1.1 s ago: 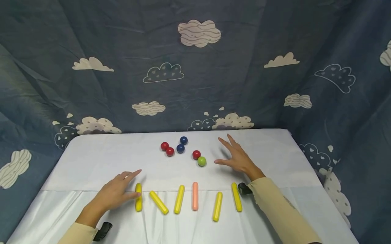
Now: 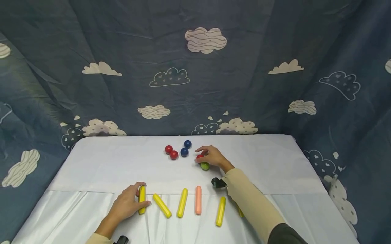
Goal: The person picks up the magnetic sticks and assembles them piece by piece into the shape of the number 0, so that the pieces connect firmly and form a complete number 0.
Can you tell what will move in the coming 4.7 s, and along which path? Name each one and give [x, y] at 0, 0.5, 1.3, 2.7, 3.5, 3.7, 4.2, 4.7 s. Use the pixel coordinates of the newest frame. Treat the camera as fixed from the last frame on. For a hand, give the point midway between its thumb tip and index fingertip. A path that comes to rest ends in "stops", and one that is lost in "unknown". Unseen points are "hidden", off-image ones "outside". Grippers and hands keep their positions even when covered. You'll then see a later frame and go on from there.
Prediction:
yellow magnetic stick: [142, 199] [140, 199] [150, 175] [183, 160] [184, 154] stops
red magnetic ball: [174, 155] [174, 155] [174, 155] [175, 148] [172, 142] stops
left hand: [154, 192] [151, 192] [157, 174] [192, 159] [193, 154] stops

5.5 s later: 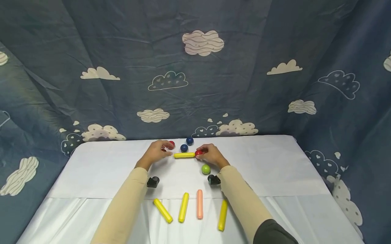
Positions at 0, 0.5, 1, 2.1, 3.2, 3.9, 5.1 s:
left hand: [178, 150] [172, 153] [171, 152] [173, 152] [176, 152] [167, 168] [169, 198]

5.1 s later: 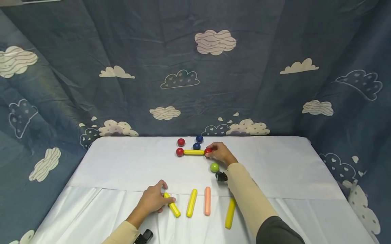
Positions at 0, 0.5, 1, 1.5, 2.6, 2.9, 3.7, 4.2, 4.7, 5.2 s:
yellow magnetic stick: [172, 205] [168, 205] [168, 186] [174, 172] [175, 165] stops
red magnetic ball: [181, 142] [181, 142] [181, 142] [181, 142] [181, 142] [181, 142] [181, 142] [181, 143] [179, 143] [167, 154]
left hand: [178, 194] [178, 194] [177, 176] [182, 163] [183, 157] [182, 159] [182, 145] [185, 141] [185, 143] [177, 155]

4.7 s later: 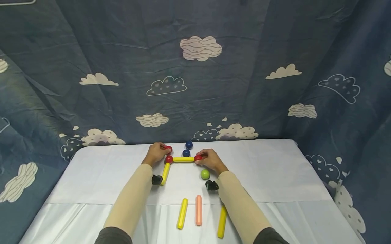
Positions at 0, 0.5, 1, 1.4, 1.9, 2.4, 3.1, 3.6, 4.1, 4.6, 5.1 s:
yellow magnetic stick: [183, 213] [183, 213] [183, 213] [183, 213] [183, 213] [183, 213] [183, 213] [183, 213] [183, 213] [182, 213] [170, 212]
red magnetic ball: [168, 150] [155, 161] [154, 186] [157, 188] stops
left hand: [174, 149] [166, 162] [163, 188] [168, 190] [168, 189] [170, 186] [168, 177] stops
right hand: [202, 158] [202, 158] [202, 157] [202, 157] [202, 157] [202, 157] [202, 157] [201, 155] [188, 195] [186, 215] [173, 212]

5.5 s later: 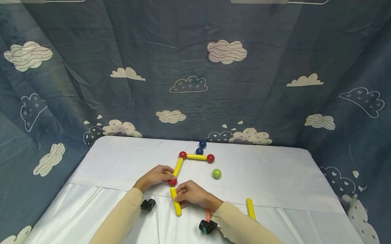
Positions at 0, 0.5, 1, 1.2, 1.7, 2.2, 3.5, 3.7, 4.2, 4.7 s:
yellow magnetic stick: [176, 201] [173, 199] [170, 197] stops
green magnetic ball: [217, 174] [217, 174] [217, 174] [217, 174] [217, 174] hidden [210, 180] [204, 183] [181, 201] [164, 214]
right hand: [180, 197] [178, 193] [176, 193] [176, 192] [187, 185] [215, 169] [212, 179] [207, 183] [186, 202] [170, 215]

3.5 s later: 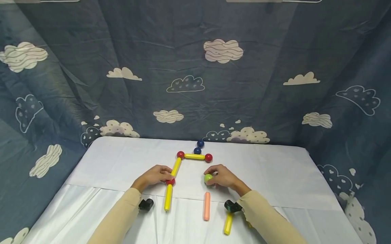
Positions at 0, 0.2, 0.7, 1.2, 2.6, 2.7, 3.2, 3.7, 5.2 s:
green magnetic ball: [208, 179] [201, 182] [179, 201] [162, 214] [161, 218] stops
pink magnetic stick: [206, 206] [206, 206] [206, 206] [206, 206] [206, 206] [206, 206] [206, 206] [206, 206] [198, 209]
right hand: [210, 178] [205, 183] [183, 201] [167, 215] [167, 218] [166, 218] [174, 207] [199, 195] [207, 207]

